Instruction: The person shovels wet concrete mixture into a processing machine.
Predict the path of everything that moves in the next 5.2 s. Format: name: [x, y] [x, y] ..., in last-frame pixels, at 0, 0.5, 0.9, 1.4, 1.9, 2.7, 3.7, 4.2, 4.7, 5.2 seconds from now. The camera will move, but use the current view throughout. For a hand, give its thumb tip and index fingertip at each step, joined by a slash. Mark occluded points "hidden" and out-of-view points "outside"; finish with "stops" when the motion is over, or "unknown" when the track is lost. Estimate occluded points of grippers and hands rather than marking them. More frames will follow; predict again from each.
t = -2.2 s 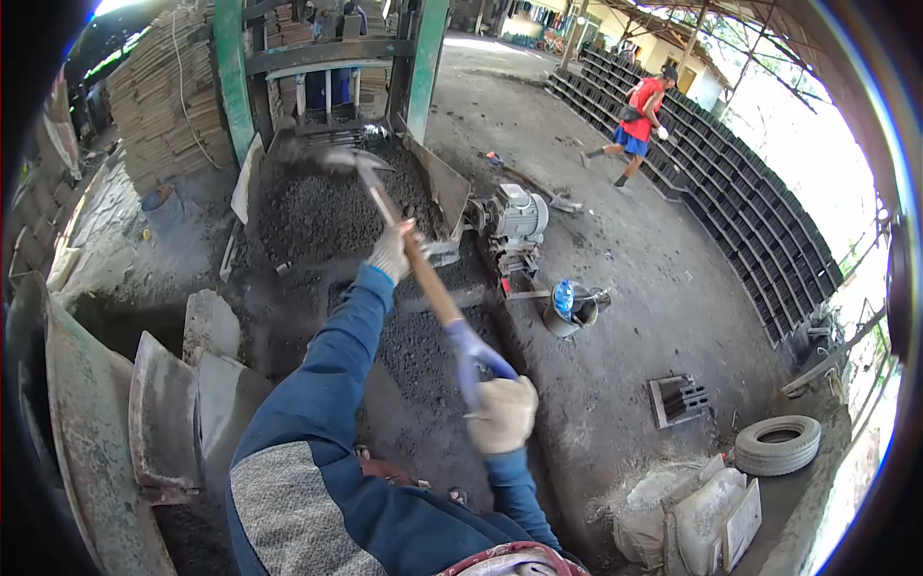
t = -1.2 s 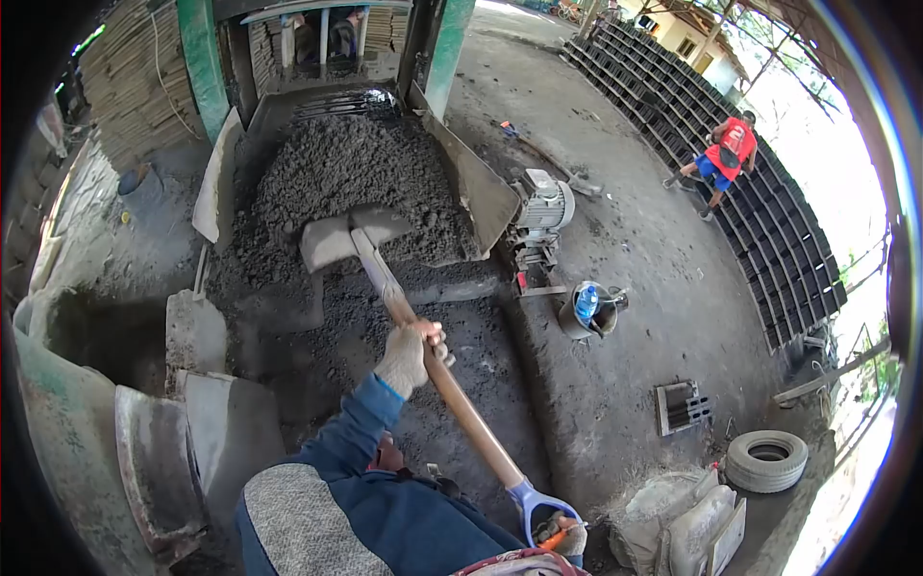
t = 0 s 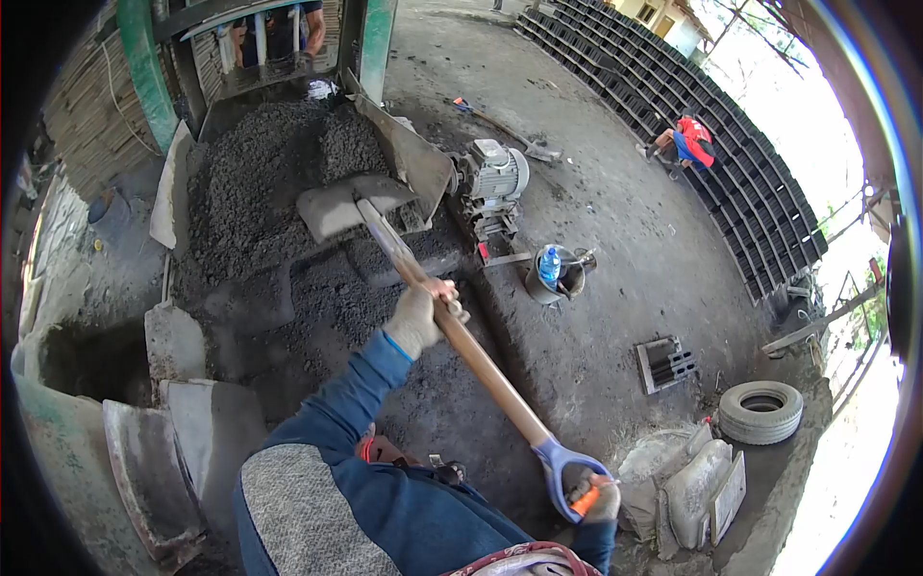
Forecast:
wooden shovel with blue handle: [430, 295] [370, 227] [454, 354] [391, 295] [374, 340] [286, 235] [460, 469] [429, 391] [372, 347] [405, 408]
left hand: [450, 287]/[442, 292] [352, 162]/[350, 169] [494, 390]/[489, 393] [373, 231]/[370, 242] [341, 305]/[427, 313] [257, 181]/[267, 194] [479, 473]/[477, 475] [447, 408]/[447, 415] [375, 374]/[370, 379] [402, 393]/[401, 401]
right hand: [596, 477]/[584, 479] [505, 365]/[493, 363] [597, 526]/[599, 525] [531, 472]/[533, 468] unknown

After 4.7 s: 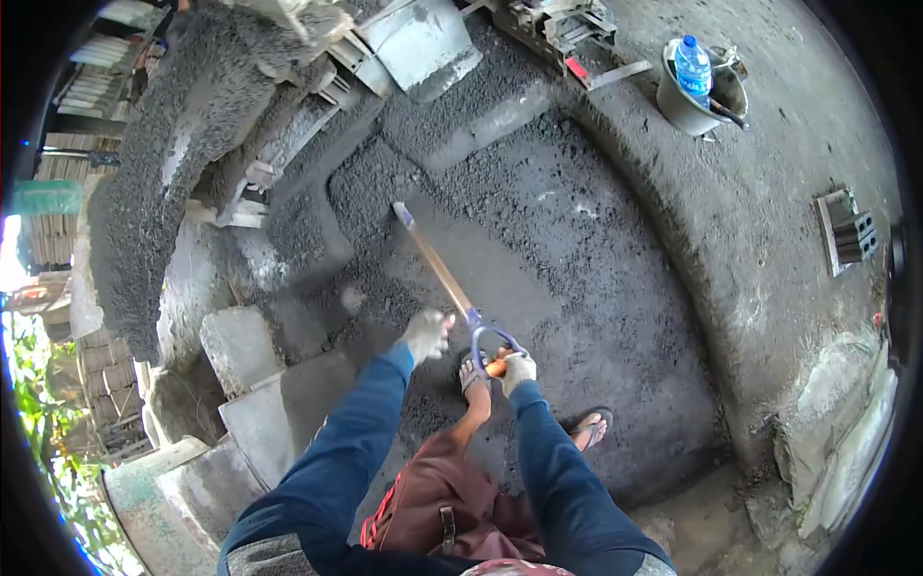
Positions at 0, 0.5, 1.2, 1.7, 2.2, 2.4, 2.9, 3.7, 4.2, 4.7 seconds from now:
wooden shovel with blue handle: [441, 274] [507, 364] [547, 472] [497, 550] outside outside outside outside outside outside
left hand: [452, 319]/[451, 323] [506, 331]/[507, 344] [603, 529]/[598, 538] [543, 537]/[545, 537] outside outside unknown
right hand: [499, 350]/[504, 343] [578, 472]/[581, 469] [677, 551]/[679, 546] [712, 556]/[711, 554] outside outside outside outside outside outside

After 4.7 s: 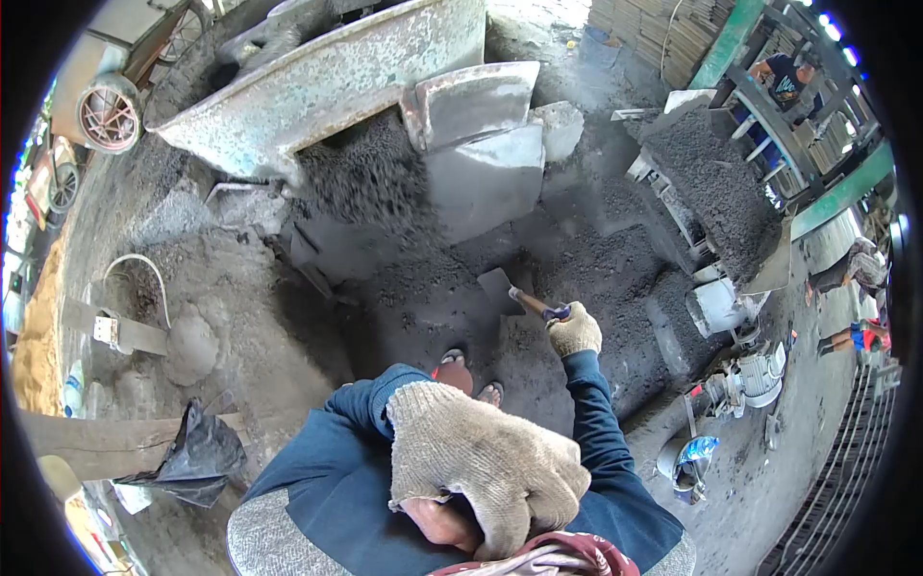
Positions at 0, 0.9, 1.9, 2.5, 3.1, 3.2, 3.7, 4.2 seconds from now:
wooden shovel with blue handle: [531, 302] [513, 278] [544, 284] [568, 291] [528, 302] [527, 313] [509, 348] [491, 371]
left hand: [437, 563]/[487, 550] [297, 488]/[352, 501] [533, 553]/[571, 541] [549, 538]/[584, 532] [565, 470]/[566, 457] [518, 437]/[511, 431] [454, 476]/[454, 476] [514, 416]/[498, 374]
right hand: [556, 315]/[568, 315] [547, 267]/[562, 268] [575, 273]/[584, 273] [613, 289]/[616, 280] [543, 339]/[541, 333] [541, 360]/[540, 352] [528, 356]/[536, 344] [505, 383]/[494, 373]

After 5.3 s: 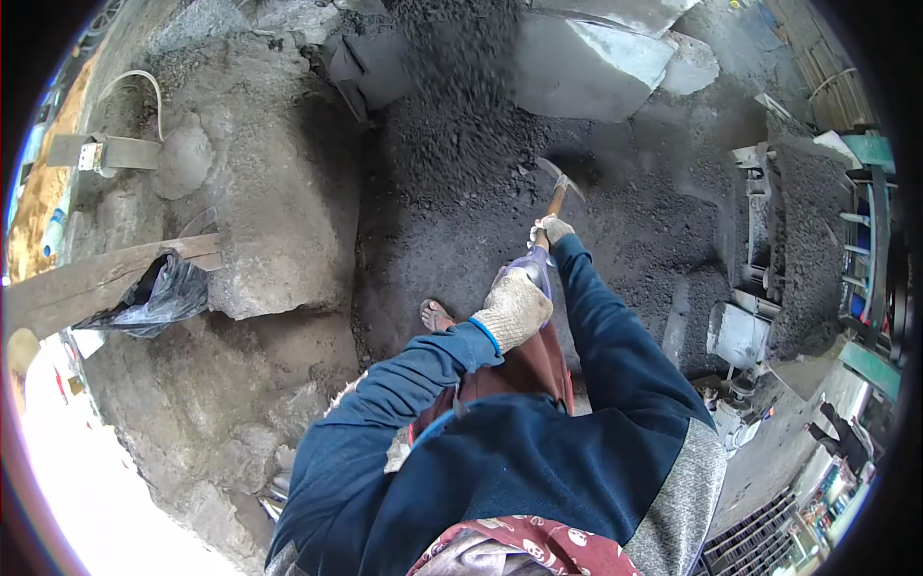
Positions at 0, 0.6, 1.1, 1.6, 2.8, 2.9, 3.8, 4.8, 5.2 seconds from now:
wooden shovel with blue handle: [545, 233] [428, 299] [443, 271] [380, 301] [619, 154] [720, 121] [387, 294] [545, 192] [800, 281]
left hand: [534, 298]/[530, 294] [478, 379]/[479, 365] [356, 362]/[353, 344] [316, 422]/[330, 422] [396, 204]/[412, 221] [486, 110]/[500, 132] [315, 418]/[324, 415] [354, 268]/[368, 281] [621, 341]/[639, 303]
right hand: [535, 220]/[536, 223] [414, 282]/[418, 285] [480, 225]/[485, 229] [376, 296]/[375, 301] [622, 141]/[622, 141] [749, 122]/[739, 118] [373, 291]/[372, 291] [537, 181]/[539, 188] [785, 254]/[775, 246]

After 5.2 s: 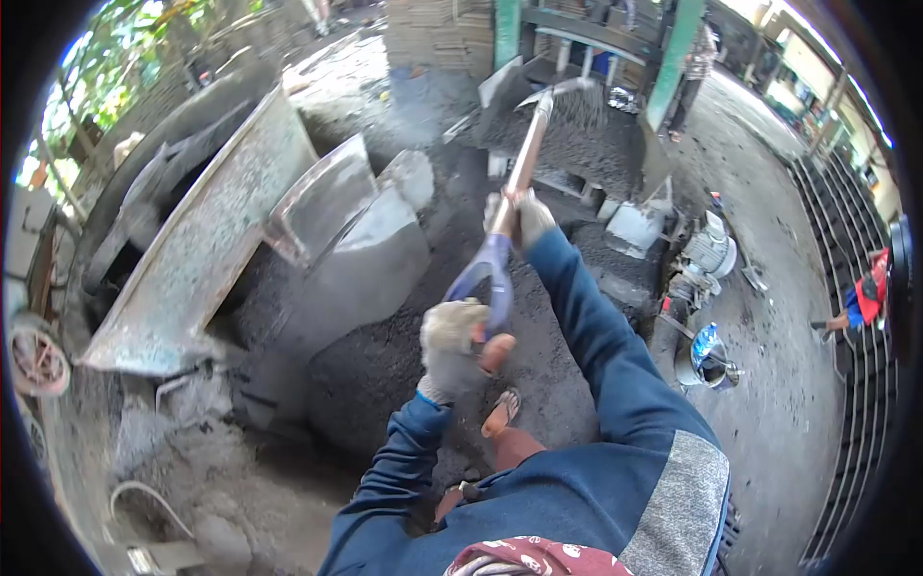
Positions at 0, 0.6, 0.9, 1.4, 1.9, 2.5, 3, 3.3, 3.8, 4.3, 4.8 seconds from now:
wooden shovel with blue handle: [513, 194] [641, 196] [611, 250] [591, 167] [611, 180] [615, 238] [623, 140] [664, 159] [597, 99] [598, 91] [574, 208]
left hand: [493, 335]/[476, 317] [643, 164]/[644, 178] [640, 238]/[635, 237] [599, 148]/[594, 149] [621, 158]/[617, 161] [628, 230]/[627, 229] [623, 114]/[619, 120] [641, 131]/[646, 143] [582, 117]/[623, 134] [568, 91]/[581, 101] [592, 181]/[591, 189]
right hand: [509, 195]/[504, 201] [674, 357]/[669, 338] [673, 447]/[681, 439] [621, 292]/[634, 293] [654, 343]/[658, 348] [610, 437]/[609, 439] [659, 211]/[656, 213] [797, 271]/[814, 271] outside [662, 70]/[662, 62] [659, 376]/[658, 374]

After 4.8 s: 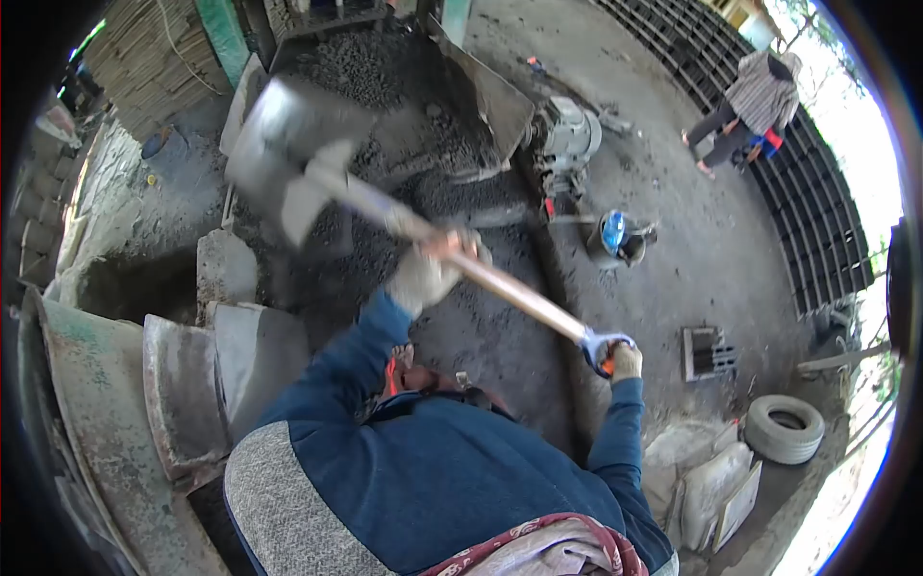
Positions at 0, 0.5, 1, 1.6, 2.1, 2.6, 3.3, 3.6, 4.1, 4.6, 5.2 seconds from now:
wooden shovel with blue handle: [433, 242] [479, 369] [508, 287] [518, 252] [489, 265] [495, 267] [487, 284] [511, 346] [470, 284] [439, 276] [472, 349]
left hand: [458, 238]/[461, 245] [430, 328]/[429, 335] [511, 295]/[505, 297] [521, 265]/[516, 266] [486, 273]/[481, 274] [489, 271]/[484, 271] [488, 298]/[484, 300] [516, 366]/[515, 368] [472, 304]/[472, 314] [442, 312]/[432, 320] [482, 358]/[479, 360]
right hand: [615, 342]/[614, 340] [588, 430]/[598, 424] [547, 355]/[544, 357] [564, 313]/[559, 317] [531, 310]/[527, 314] [526, 315]/[526, 316] [531, 344]/[532, 344] [568, 395]/[567, 398] [488, 320]/[487, 322] [459, 340]/[460, 341] [518, 422]/[517, 424]

